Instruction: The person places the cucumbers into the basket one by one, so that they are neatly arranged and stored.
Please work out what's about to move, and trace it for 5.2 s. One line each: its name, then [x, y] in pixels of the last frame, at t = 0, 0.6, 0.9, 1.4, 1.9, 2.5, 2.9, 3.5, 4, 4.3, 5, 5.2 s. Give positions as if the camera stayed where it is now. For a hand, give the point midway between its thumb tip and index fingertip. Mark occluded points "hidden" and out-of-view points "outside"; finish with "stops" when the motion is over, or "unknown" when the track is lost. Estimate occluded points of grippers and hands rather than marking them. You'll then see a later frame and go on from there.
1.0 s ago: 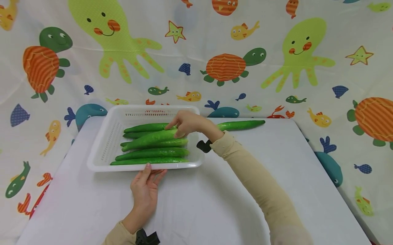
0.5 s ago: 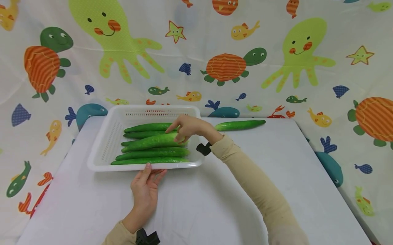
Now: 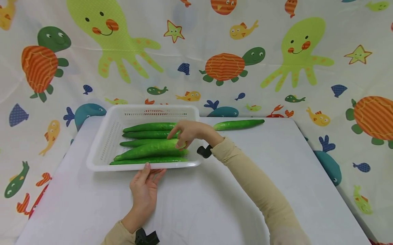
dark green cucumber: [239, 125] [239, 125] [239, 125] [239, 125] [239, 125] [239, 124] [240, 126] [246, 127] [254, 130] [257, 135] [254, 134] [253, 132]
right hand: [167, 145] [176, 154] [176, 155] [174, 135] [223, 108] [217, 122] [217, 129] [230, 139] [251, 146] [263, 145] [267, 145] [266, 142]

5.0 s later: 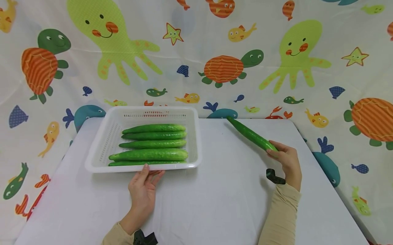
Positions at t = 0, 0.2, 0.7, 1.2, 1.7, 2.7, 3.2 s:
dark green cucumber: [253, 136] [252, 134] [245, 122] [221, 108] [182, 106] [152, 136] [151, 143]
right hand: [266, 146] [265, 143] [260, 133] [241, 117] [203, 106] [163, 129] [171, 140]

